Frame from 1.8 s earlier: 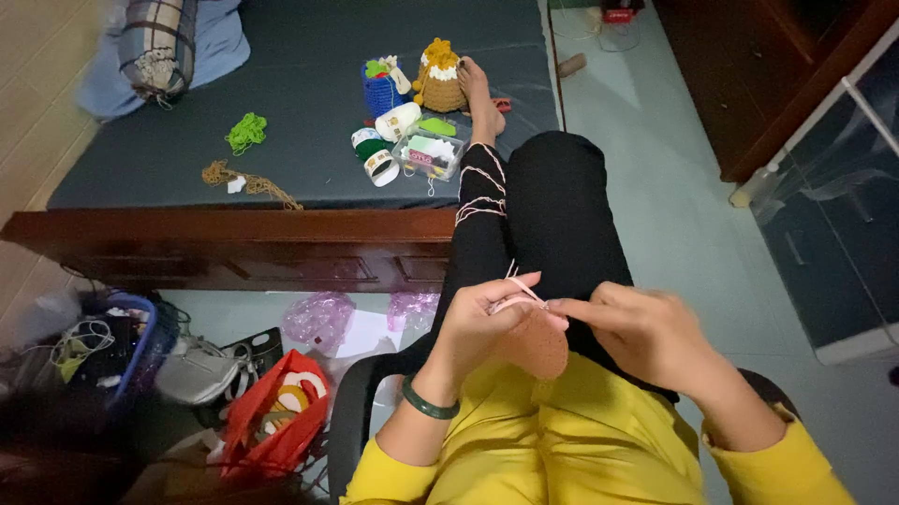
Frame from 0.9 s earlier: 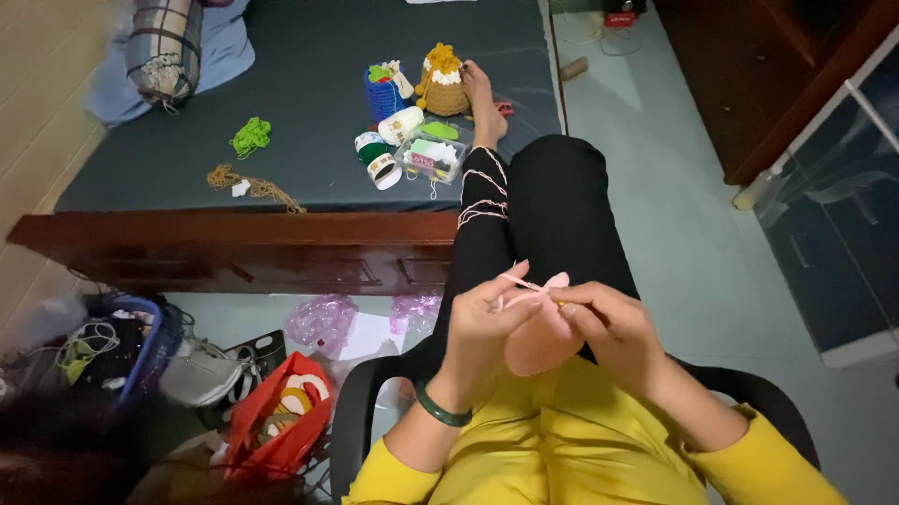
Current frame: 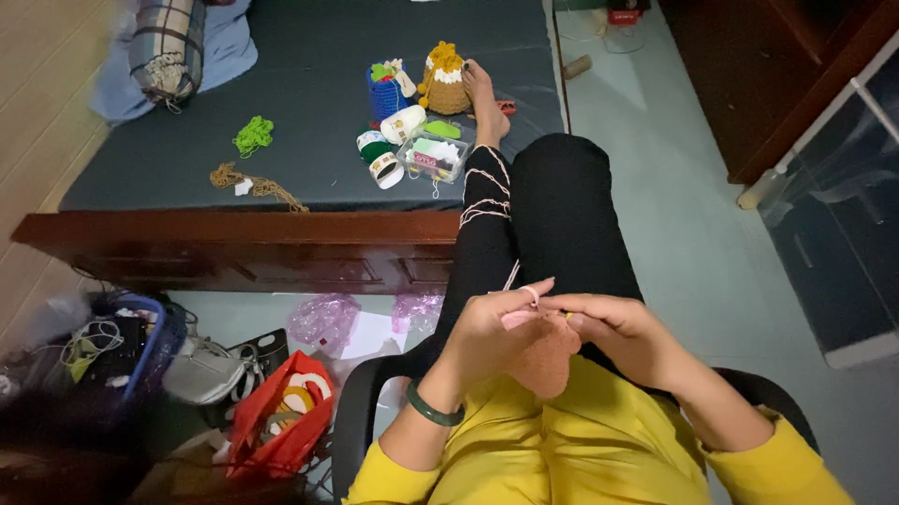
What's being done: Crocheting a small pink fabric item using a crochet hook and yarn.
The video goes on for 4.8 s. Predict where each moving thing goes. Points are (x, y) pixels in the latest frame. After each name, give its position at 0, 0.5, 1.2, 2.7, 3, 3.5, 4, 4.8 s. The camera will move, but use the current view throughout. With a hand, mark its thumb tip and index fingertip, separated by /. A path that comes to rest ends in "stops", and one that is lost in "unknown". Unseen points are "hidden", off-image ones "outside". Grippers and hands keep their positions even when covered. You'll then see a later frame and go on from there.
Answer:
pink crocheted piece: (541, 353) (552, 346) (539, 351) (549, 355) (549, 332) (556, 334) (535, 357) (529, 360)
yellow-handled crochet hook: (567, 317) (573, 306) (589, 318) (568, 314) (550, 306) (564, 309) (570, 305) (568, 317)
left hand: (552, 320)/(557, 306) (552, 310)/(548, 271) (537, 321)/(542, 324) (550, 337)/(547, 334) (535, 334)/(537, 306) (559, 312)/(562, 303) (543, 313)/(538, 266) (540, 317)/(547, 307)
right hand: (566, 314)/(539, 299) (571, 310)/(549, 288) (591, 319)/(552, 323) (590, 312)/(553, 290) (590, 316)/(555, 296) (571, 309)/(550, 286) (575, 306)/(566, 298) (580, 318)/(550, 301)

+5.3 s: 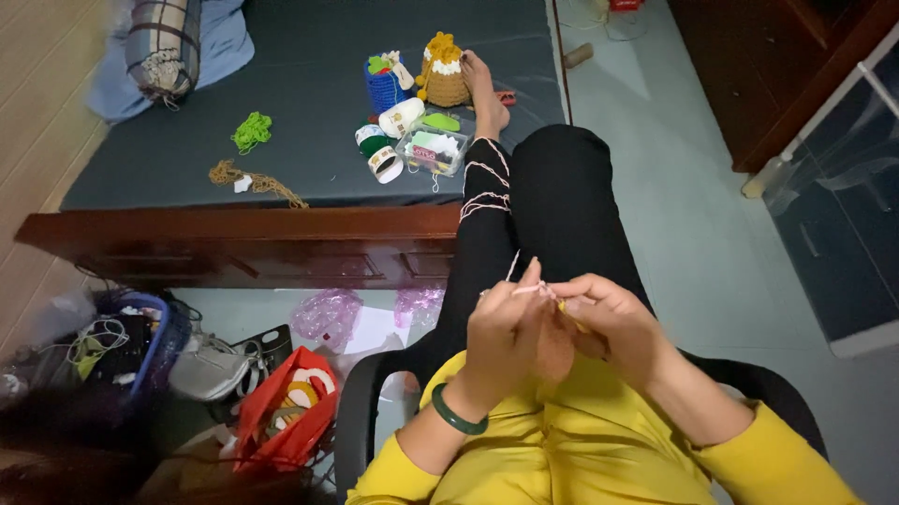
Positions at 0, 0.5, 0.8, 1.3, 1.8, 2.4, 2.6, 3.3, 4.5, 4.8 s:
pink crocheted piece: (553, 341) (554, 337) (546, 352) (522, 361) (511, 386) (534, 360) (558, 341) (512, 358) (555, 327) (533, 348)
yellow-handled crochet hook: (560, 303) (563, 301) (572, 293) (562, 302) (571, 336) (556, 307) (570, 301) (554, 306) (574, 292) (546, 303)
left hand: (545, 299)/(552, 291) (545, 292)/(547, 289) (548, 296)/(524, 244) (535, 316)/(530, 261) (531, 349)/(550, 339) (549, 321)/(549, 312) (560, 298)/(560, 297) (526, 326)/(541, 287) (552, 298)/(561, 288) (532, 312)/(539, 304)
right hand: (571, 304)/(554, 288) (571, 304)/(556, 286) (575, 300)/(572, 275) (588, 304)/(575, 304) (601, 328)/(574, 329) (571, 310)/(545, 300) (575, 297)/(554, 281) (586, 307)/(561, 304) (585, 295)/(565, 271) (590, 305)/(553, 292)

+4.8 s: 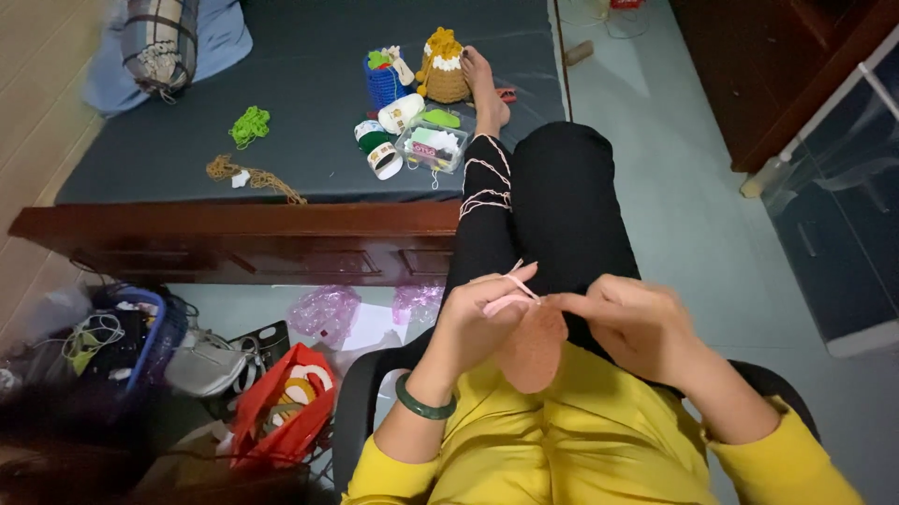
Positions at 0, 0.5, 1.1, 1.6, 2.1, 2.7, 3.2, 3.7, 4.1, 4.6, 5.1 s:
pink crocheted piece: (532, 345) (536, 337) (529, 313) (536, 354) (560, 308) (527, 357) (538, 355) (556, 323) (534, 327) (546, 351) (533, 314)
yellow-handled crochet hook: (546, 300) (583, 304) (581, 297) (547, 306) (567, 295) (547, 309) (583, 311) (561, 293) (579, 294) (572, 306) (550, 304)
left hand: (532, 308)/(539, 301) (541, 306)/(545, 300) (525, 297)/(532, 289) (538, 319)/(541, 323) (551, 297)/(550, 300) (529, 322)/(542, 313) (536, 319)/(541, 323) (552, 290)/(551, 268) (540, 296)/(538, 283) (537, 324)/(544, 322) (539, 318)/(543, 282)
right hand: (590, 302)/(554, 289) (592, 308)/(561, 298) (586, 300)/(551, 295) (580, 308)/(550, 297) (574, 291)/(555, 268) (584, 301)/(548, 302) (593, 315)/(588, 323) (566, 296)/(557, 277) (582, 296)/(546, 286) (588, 302)/(552, 284) (587, 314)/(560, 303)

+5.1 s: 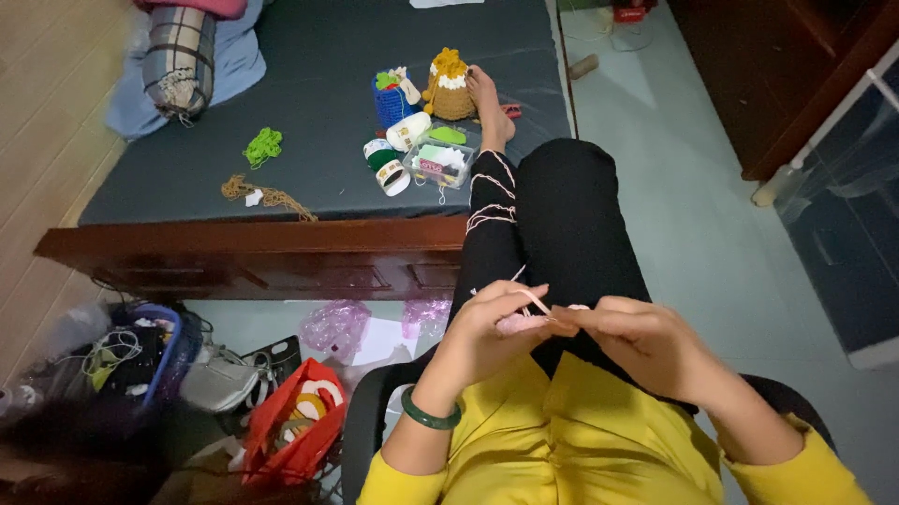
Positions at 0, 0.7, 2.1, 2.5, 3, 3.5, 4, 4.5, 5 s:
pink crocheted piece: (541, 327) (543, 364) (548, 340) (559, 335) (550, 338) (525, 364) (547, 356) (552, 341) (537, 349)
yellow-handled crochet hook: (558, 317) (581, 311) (566, 316) (563, 308) (563, 302) (563, 329) (559, 312) (582, 301) (556, 310)
left hand: (548, 331)/(551, 295) (553, 322)/(549, 279) (543, 330)/(548, 313) (556, 303)/(553, 300) (540, 317)/(532, 272) (535, 342)/(539, 347) (551, 324)/(551, 321) (542, 314)/(541, 281) (538, 312)/(545, 296)
right hand: (596, 326)/(568, 316) (580, 315)/(577, 296) (580, 317)/(552, 303) (571, 311)/(551, 292) (581, 306)/(566, 299) (585, 319)/(565, 326) (581, 312)/(555, 300) (591, 302)/(572, 281) (596, 312)/(559, 309)

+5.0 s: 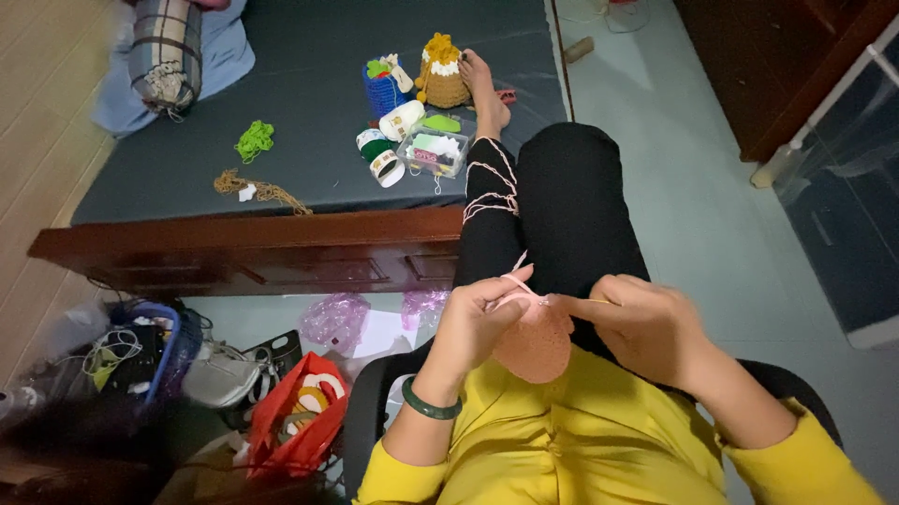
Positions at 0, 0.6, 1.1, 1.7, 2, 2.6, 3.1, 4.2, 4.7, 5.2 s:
pink crocheted piece: (534, 341) (551, 296) (534, 321) (548, 348) (556, 304) (546, 349) (533, 353) (537, 325) (558, 347) (552, 333)
yellow-handled crochet hook: (552, 302) (560, 289) (587, 294) (558, 302) (567, 293) (553, 298) (592, 311) (585, 296) (581, 302) (574, 305)
left hand: (535, 303)/(541, 287) (546, 291)/(547, 286) (530, 299)/(533, 285) (553, 319)/(549, 311) (555, 294)/(553, 253) (552, 320)/(554, 303) (534, 323)/(540, 324) (530, 303)/(536, 277) (548, 322)/(549, 323) (542, 311)/(549, 320)
right hand: (593, 303)/(556, 301) (571, 296)/(550, 291) (587, 299)/(562, 286) (580, 304)/(553, 293) (575, 296)/(558, 282) (587, 298)/(555, 280) (600, 304)/(559, 319) (593, 293)/(569, 300) (586, 300)/(557, 277) (581, 301)/(555, 273)

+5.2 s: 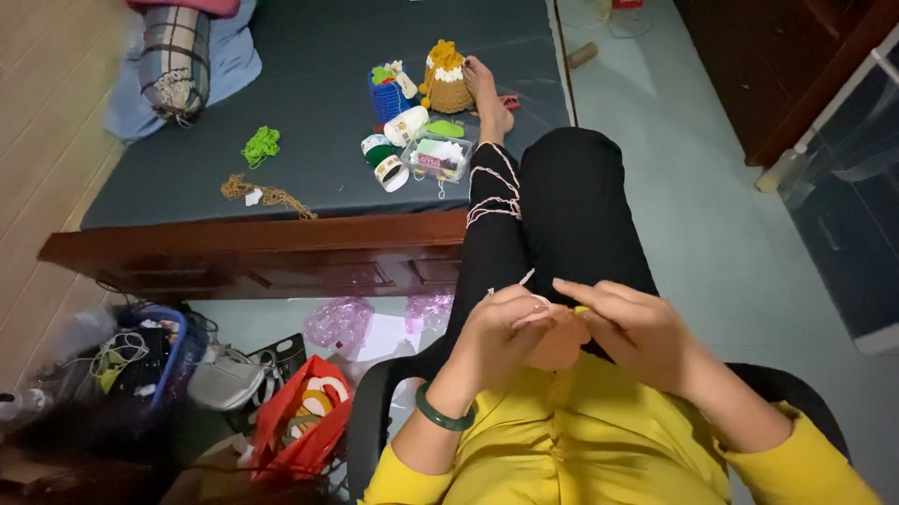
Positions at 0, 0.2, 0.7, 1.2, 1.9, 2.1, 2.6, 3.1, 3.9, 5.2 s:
pink crocheted piece: (556, 338) (555, 348) (555, 343) (557, 337) (530, 356) (535, 356) (550, 354) (558, 320) (522, 396) (518, 364)
yellow-handled crochet hook: (579, 310) (584, 317) (560, 315) (563, 296) (565, 316) (568, 320) (569, 316) (562, 295) (570, 357) (553, 314)
left hand: (546, 316)/(553, 324) (549, 326)/(562, 300) (556, 334)/(551, 313) (568, 306)/(552, 262) (532, 324)/(537, 326) (534, 330)/(539, 331) (545, 317)/(547, 324) (548, 305)/(550, 302) (547, 361)/(511, 368) (530, 336)/(544, 326)
right hand: (585, 306)/(559, 278) (582, 322)/(564, 289) (582, 319)/(558, 307) (574, 309)/(564, 289) (591, 312)/(578, 318) (592, 315)/(570, 305) (577, 319)/(551, 305) (580, 306)/(566, 296) (603, 346)/(577, 353) (590, 306)/(560, 313)

